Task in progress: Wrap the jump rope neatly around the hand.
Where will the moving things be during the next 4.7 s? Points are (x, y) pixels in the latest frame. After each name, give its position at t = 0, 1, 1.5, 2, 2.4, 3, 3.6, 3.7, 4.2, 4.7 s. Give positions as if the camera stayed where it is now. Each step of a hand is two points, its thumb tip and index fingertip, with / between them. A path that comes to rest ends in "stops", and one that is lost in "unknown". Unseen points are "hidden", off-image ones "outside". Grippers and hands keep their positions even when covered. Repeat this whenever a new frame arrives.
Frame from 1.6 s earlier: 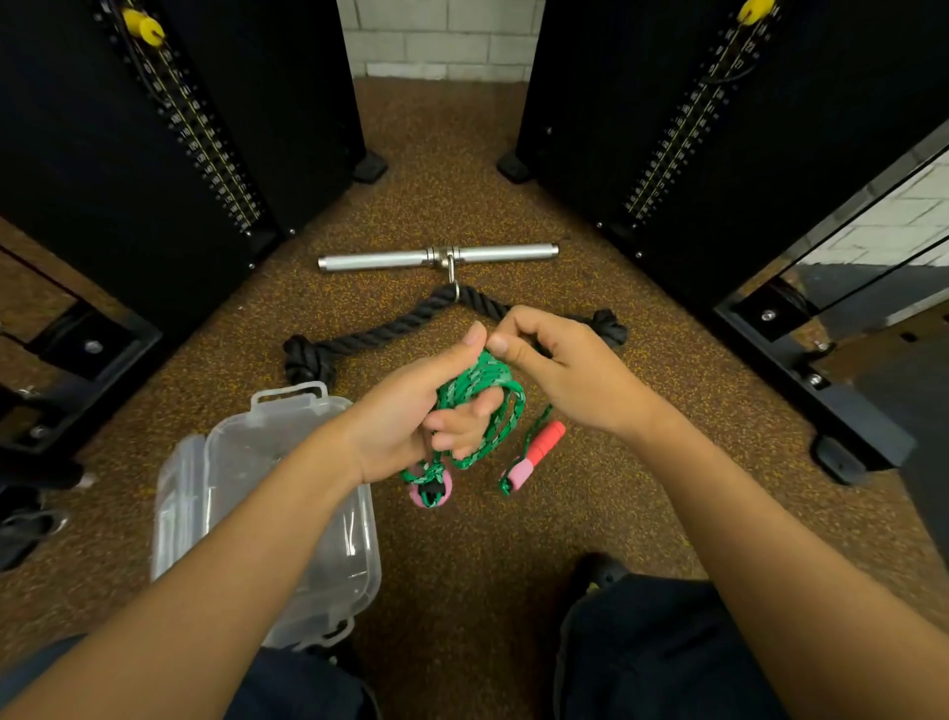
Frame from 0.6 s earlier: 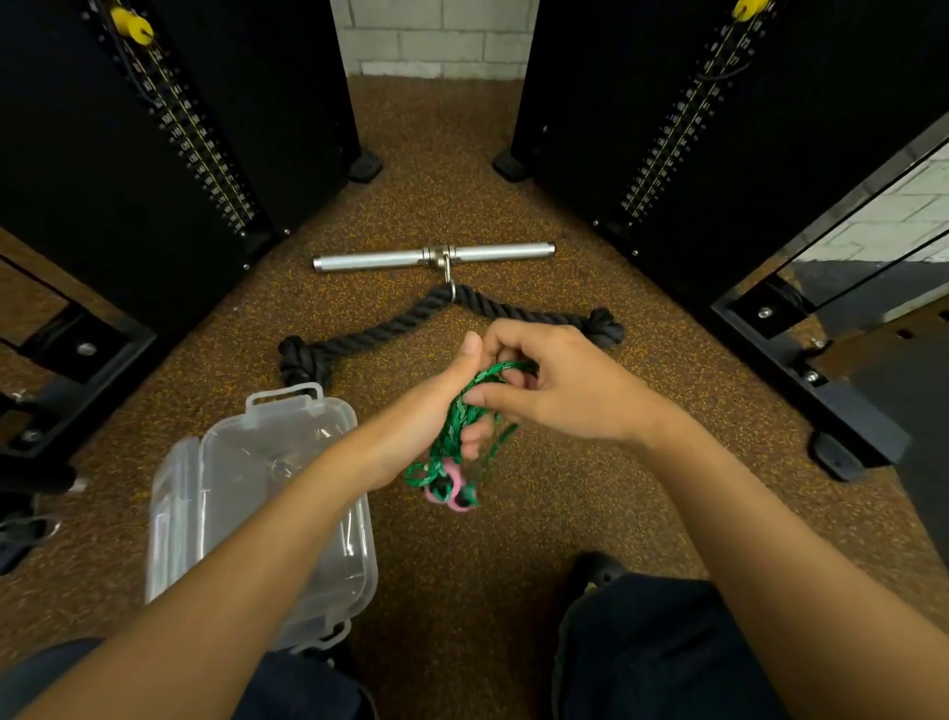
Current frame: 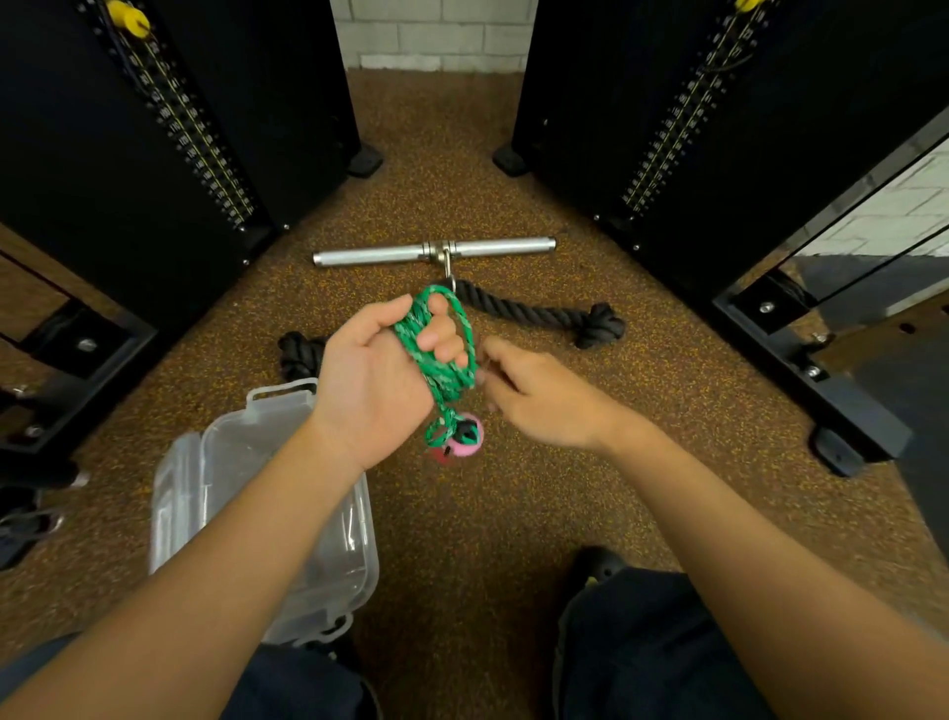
green jump rope with red and pink handles: (442, 364) (434, 420) (428, 438) (433, 430) (441, 401) (463, 390) (520, 361) (520, 356) (516, 350) (506, 341)
left hand: (417, 297)/(438, 309) (471, 319)/(474, 429) (466, 351)/(448, 462) (470, 341)/(455, 443) (480, 337)/(493, 424) (476, 339)/(488, 358) (515, 406)/(509, 347) (489, 393)/(490, 340) (465, 351)/(467, 289) (413, 288)/(415, 232)
right hand: (467, 371)/(463, 385) (435, 392)/(456, 372) (421, 406)/(393, 361) (437, 398)/(405, 349) (450, 373)/(425, 346) (463, 354)/(460, 339) (532, 275)/(524, 294) (543, 268)/(528, 292) (544, 265)/(534, 284) (528, 277)/(528, 286)

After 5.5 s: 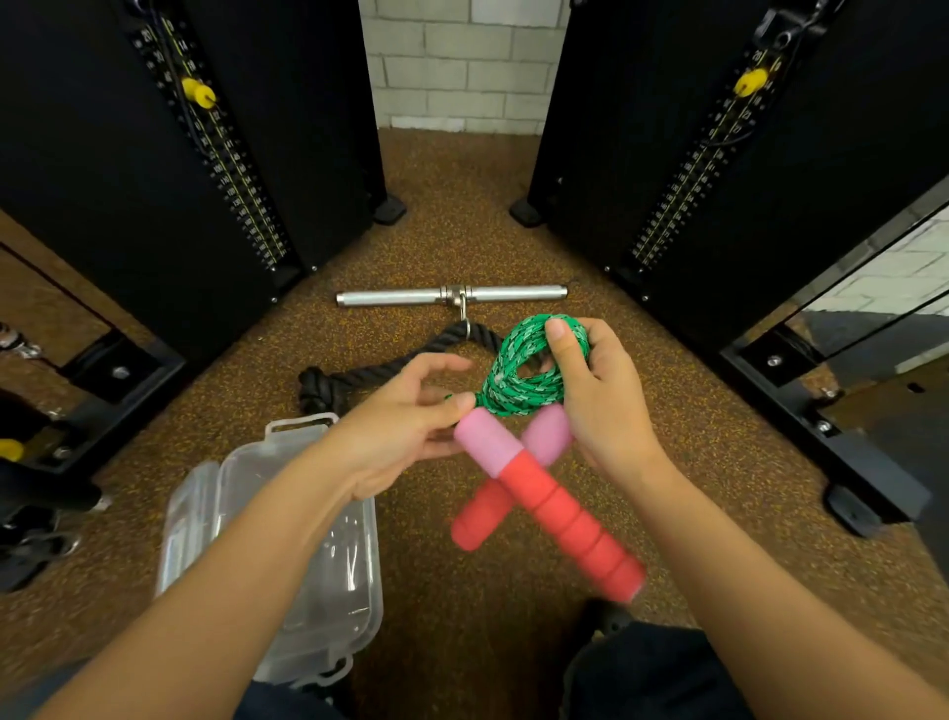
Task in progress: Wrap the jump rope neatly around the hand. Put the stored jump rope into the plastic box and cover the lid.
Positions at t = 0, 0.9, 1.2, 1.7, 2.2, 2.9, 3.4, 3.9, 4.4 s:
green jump rope with red and pink handles: (522, 395) (433, 411) (329, 418) outside outside (159, 531) (267, 508) (299, 512) (293, 505)
left hand: (478, 402)/(483, 369) (454, 383)/(461, 372) (364, 381)/(373, 363) (121, 419)/(137, 393) (115, 470)/(150, 452) (158, 525)/(136, 504) (269, 498)/(263, 477) (303, 517)/(293, 494) (301, 526)/(276, 499)
right hand: (543, 317)/(540, 331) (463, 373)/(455, 376) (338, 424)/(357, 382) (189, 502)/(199, 509) (91, 476)/(124, 450) (210, 479)/(224, 484) (286, 490)/(309, 488) (320, 489)/(358, 490) (324, 510)/(345, 471)

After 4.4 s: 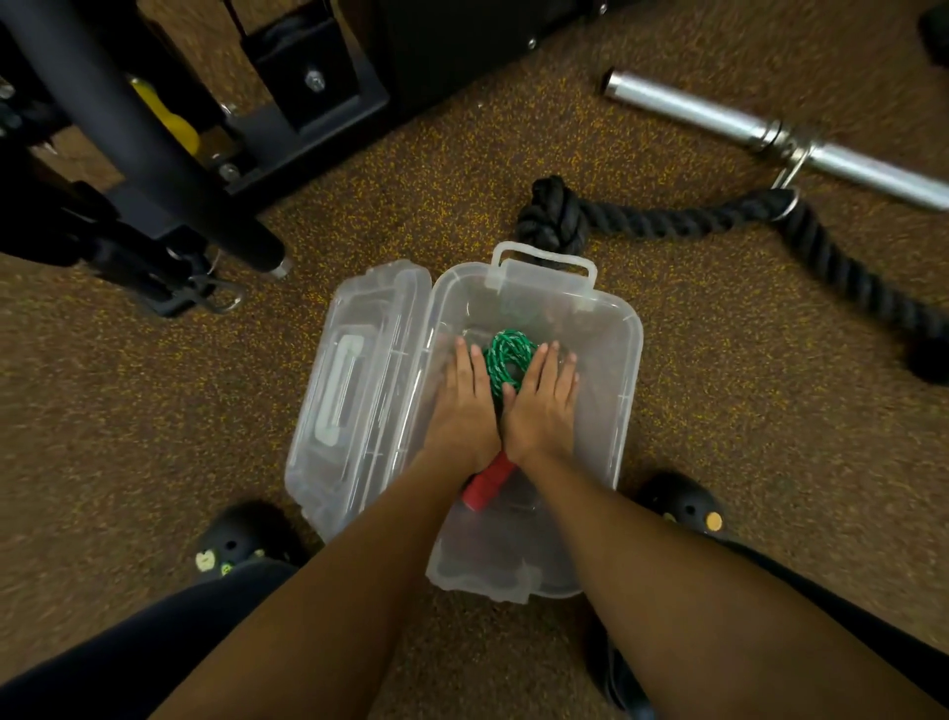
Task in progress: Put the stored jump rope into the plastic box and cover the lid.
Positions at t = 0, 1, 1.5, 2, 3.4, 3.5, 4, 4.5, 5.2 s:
green jump rope with red and pink handles: (507, 371) (504, 473) (504, 473) (504, 473) (493, 498) (482, 509) (470, 496) (463, 491) (498, 476)
clear plastic box: (526, 430) (526, 430) (526, 430) (526, 430) (492, 465) (483, 472) (474, 450) (471, 445) (500, 432)
clear plastic lid with handle: (353, 393) (364, 384) (369, 378) (400, 369) (488, 406) (481, 419) (476, 401) (475, 400) (501, 390)
left hand: (489, 391)/(466, 342) (264, 444)/(275, 405) (272, 445)/(281, 409) (298, 420)/(287, 373) (348, 428)/(307, 428) (355, 432)/(306, 434) (356, 435)/(348, 411) (345, 435)/(308, 427) (376, 405)/(340, 393)
right hand: (513, 379)/(552, 342) (350, 445)/(427, 384) (400, 432)/(433, 367) (449, 433)/(507, 359) (485, 538)/(479, 515) (452, 558)/(449, 528) (580, 484)/(591, 481) (570, 438)/(638, 412) (636, 436)/(666, 432)

